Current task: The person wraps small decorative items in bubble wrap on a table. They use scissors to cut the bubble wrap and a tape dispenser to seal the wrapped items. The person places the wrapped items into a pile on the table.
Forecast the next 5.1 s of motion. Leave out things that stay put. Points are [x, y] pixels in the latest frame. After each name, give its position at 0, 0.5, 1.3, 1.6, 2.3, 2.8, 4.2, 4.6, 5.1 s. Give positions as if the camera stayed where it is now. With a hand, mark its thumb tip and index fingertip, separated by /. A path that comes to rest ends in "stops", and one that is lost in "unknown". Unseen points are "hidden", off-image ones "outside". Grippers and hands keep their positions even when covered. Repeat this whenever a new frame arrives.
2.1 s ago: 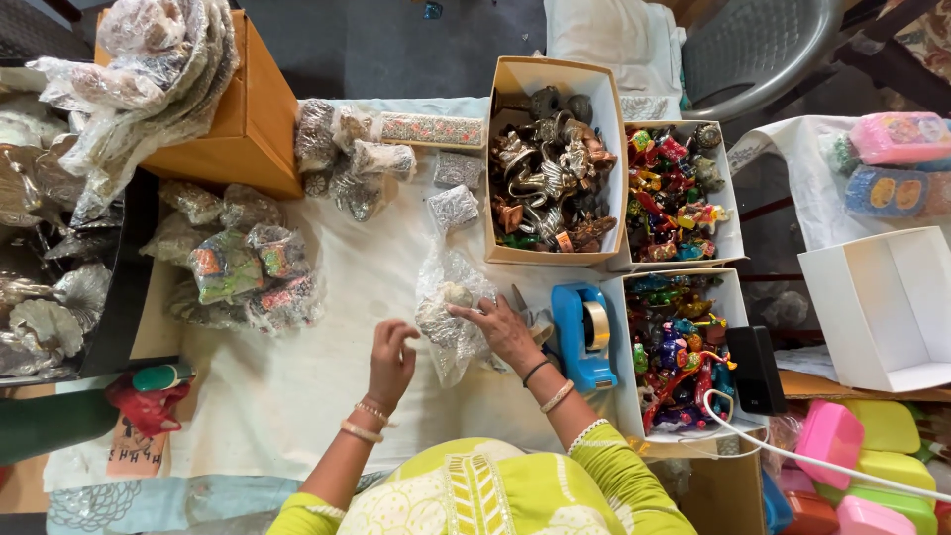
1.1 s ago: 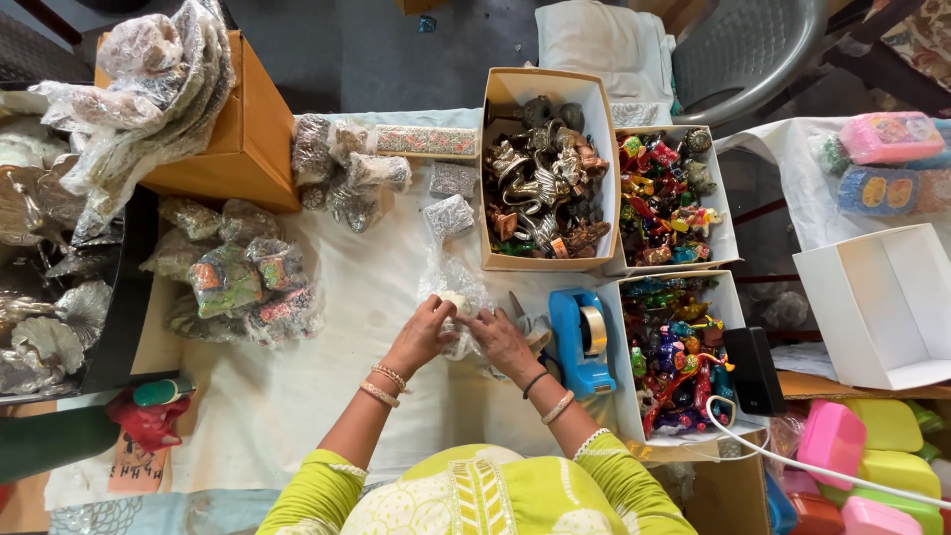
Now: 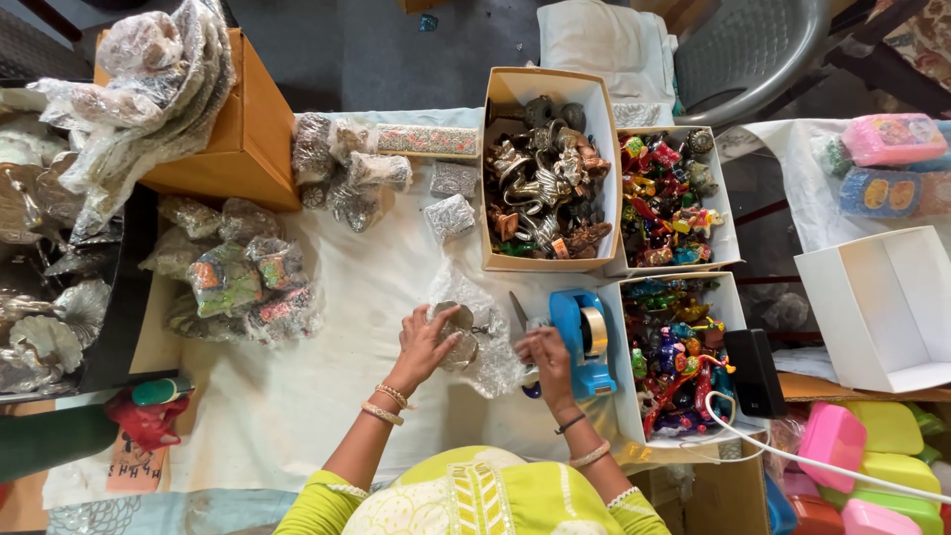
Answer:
clear bubble wrap sheet: [475, 330] [467, 321] [451, 338] [454, 334] [445, 329] [435, 321] [449, 334] stops
left hand: [458, 341]/[457, 309] [443, 335]/[441, 325] [454, 354]/[450, 335] [455, 359]/[453, 337] [454, 360]/[451, 337] [441, 357]/[439, 332] [434, 356]/[455, 340] [450, 367]/[459, 352] [438, 360]/[467, 347]
right hand: [531, 340]/[522, 340] [456, 350]/[451, 324] [481, 312]/[493, 292] [488, 294]/[497, 284] [477, 328]/[481, 327] [452, 352]/[445, 325] [464, 346]/[459, 326] [469, 357]/[458, 308] [489, 422]/[476, 389]

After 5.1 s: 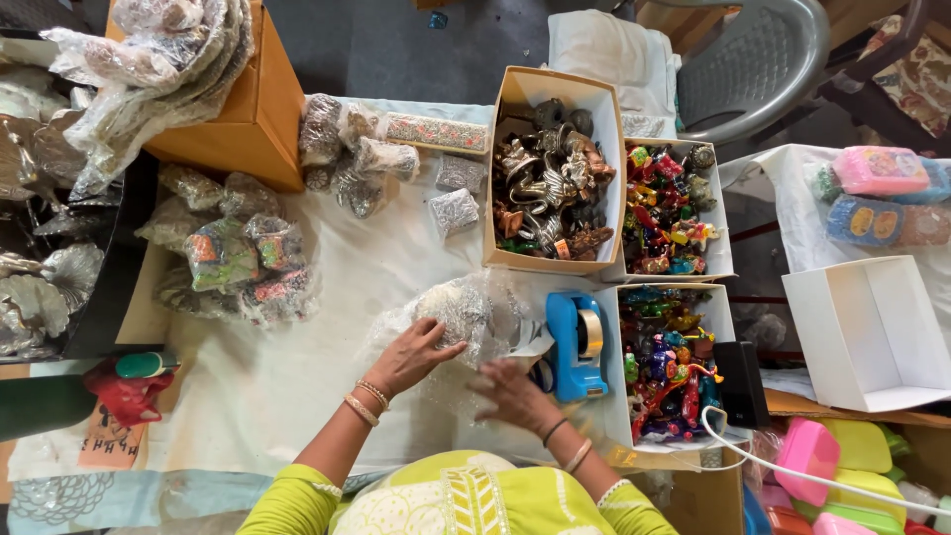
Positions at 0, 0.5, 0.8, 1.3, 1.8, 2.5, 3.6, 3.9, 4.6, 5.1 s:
left hand: [434, 353]/[465, 342] [433, 346]/[446, 337] [433, 351]/[441, 342] [424, 356]/[438, 349] [425, 337]/[434, 315] [439, 327]/[427, 308] [344, 353]/[354, 351] [418, 323]/[397, 296] [411, 371]/[402, 351] [413, 339]/[420, 322]
right hand: [479, 420]/[469, 386] [491, 391]/[484, 383] [473, 321]/[470, 312] [462, 315]/[454, 302] [455, 317]/[458, 309] [452, 323]/[451, 322] [434, 335]/[450, 323] stops

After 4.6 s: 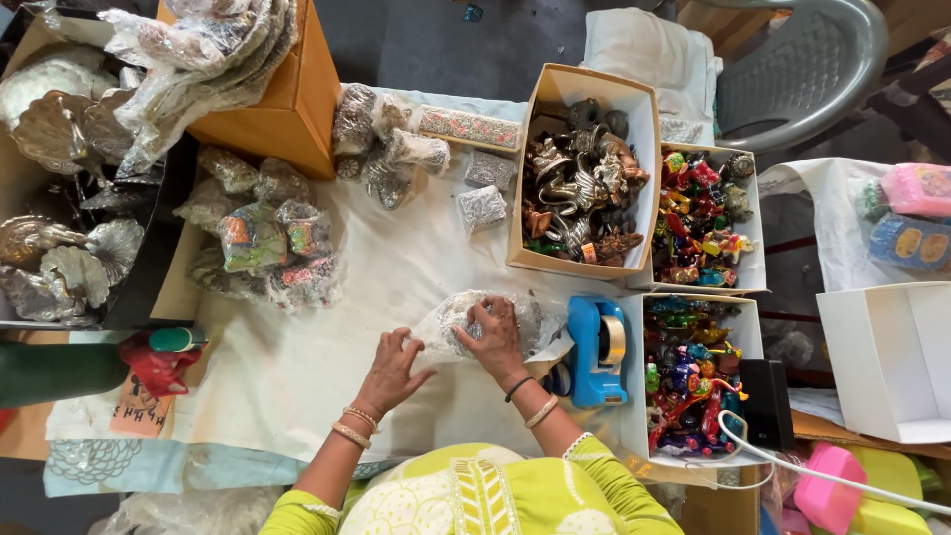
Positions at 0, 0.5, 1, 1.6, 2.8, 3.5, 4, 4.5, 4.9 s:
left hand: [430, 368]/[422, 348] [434, 336]/[442, 320] [481, 361]/[475, 331] [434, 324]/[434, 303] [451, 328]/[444, 322] [456, 327]/[448, 318] [464, 344]/[465, 334] [474, 352]/[475, 343] [466, 345]/[462, 320]
right hand: [455, 330]/[473, 321] [455, 332]/[473, 322] [482, 322]/[477, 316] [469, 322]/[479, 320] [480, 341]/[480, 329] [470, 333]/[480, 329] [476, 326]/[485, 321] [485, 336]/[478, 322] [493, 337]/[485, 332]

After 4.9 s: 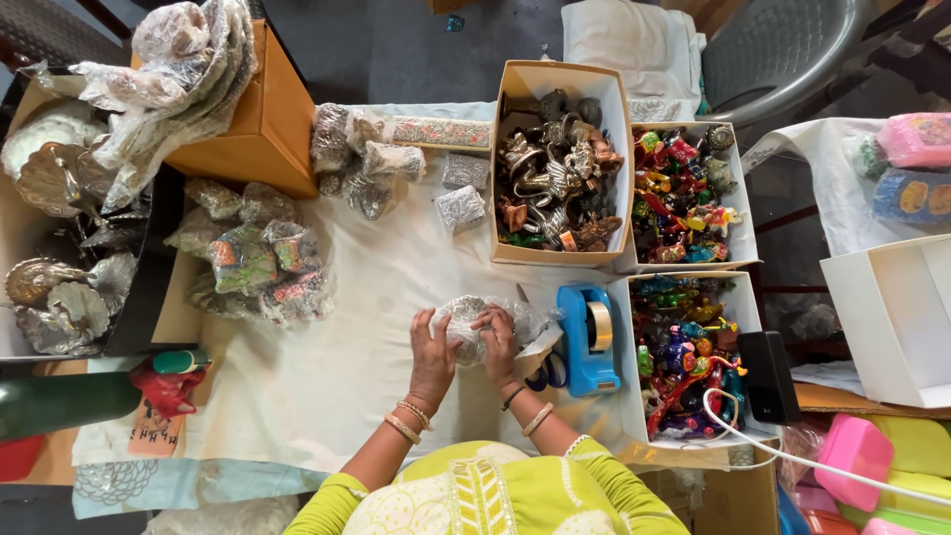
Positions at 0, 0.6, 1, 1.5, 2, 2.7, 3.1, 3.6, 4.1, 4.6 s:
round silver ornament: [465, 325] [468, 322] [466, 323] [472, 322] [472, 313] [479, 320] [479, 311] stops
clear bubble wrap sheet: [474, 328] [477, 327] [476, 327] [488, 329] [484, 318] [490, 327] [488, 315] [484, 310] stops
left hand: [456, 340]/[448, 315] [455, 342]/[461, 321] [449, 344]/[467, 320] [451, 344]/[473, 317] [443, 337]/[457, 306] [464, 335]/[473, 308] stops
right hand: [484, 330]/[476, 326] [470, 328]/[474, 321] [473, 327]/[481, 314] [536, 315]/[544, 287] [520, 302]/[522, 296] [531, 338]/[545, 336] [519, 340]/[526, 336] [503, 338]/[507, 319] [486, 324]/[495, 300] [486, 312]/[491, 300]

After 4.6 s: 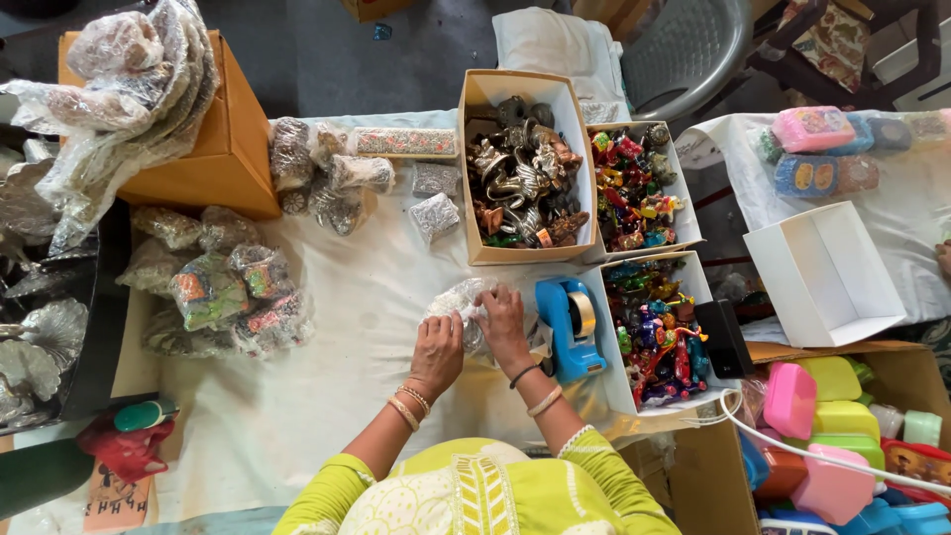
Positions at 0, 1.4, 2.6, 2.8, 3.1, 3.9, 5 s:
left hand: [456, 341]/[453, 312] [460, 346]/[456, 323] [461, 356]/[455, 323] [423, 325]/[426, 315] [431, 304]/[437, 306] [458, 321]/[436, 288] [452, 330]/[439, 307]
right hand: [474, 316]/[478, 303] [466, 326]/[469, 323] [470, 336]/[474, 329] [469, 336]/[474, 332] [466, 334]/[470, 327] [457, 325]/[459, 310] [462, 320]/[466, 312]

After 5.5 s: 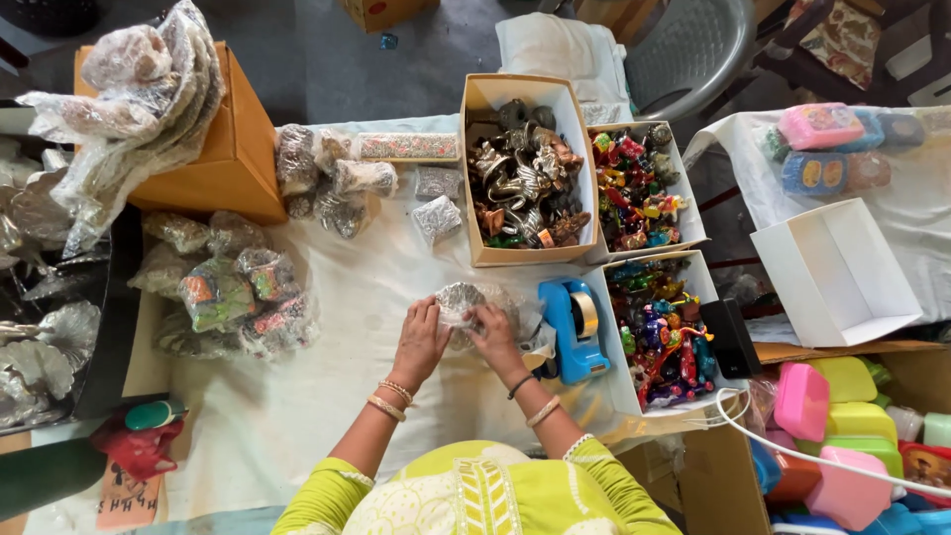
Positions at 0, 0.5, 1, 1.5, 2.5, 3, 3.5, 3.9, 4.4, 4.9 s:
left hand: [448, 331]/[438, 305] [447, 327]/[442, 311] [445, 338]/[456, 315] [444, 337]/[456, 313] [455, 329]/[478, 302] [456, 330]/[481, 305] [457, 323]/[480, 298] [454, 317]/[477, 292] stops
right hand: [466, 332]/[467, 318] [464, 320]/[466, 314] [468, 318]/[471, 309] [503, 296]/[509, 283] [484, 338]/[481, 311] [504, 336]/[507, 322] [522, 318]/[528, 301] [509, 327]/[509, 313] [502, 317]/[501, 312] [485, 326]/[479, 313]

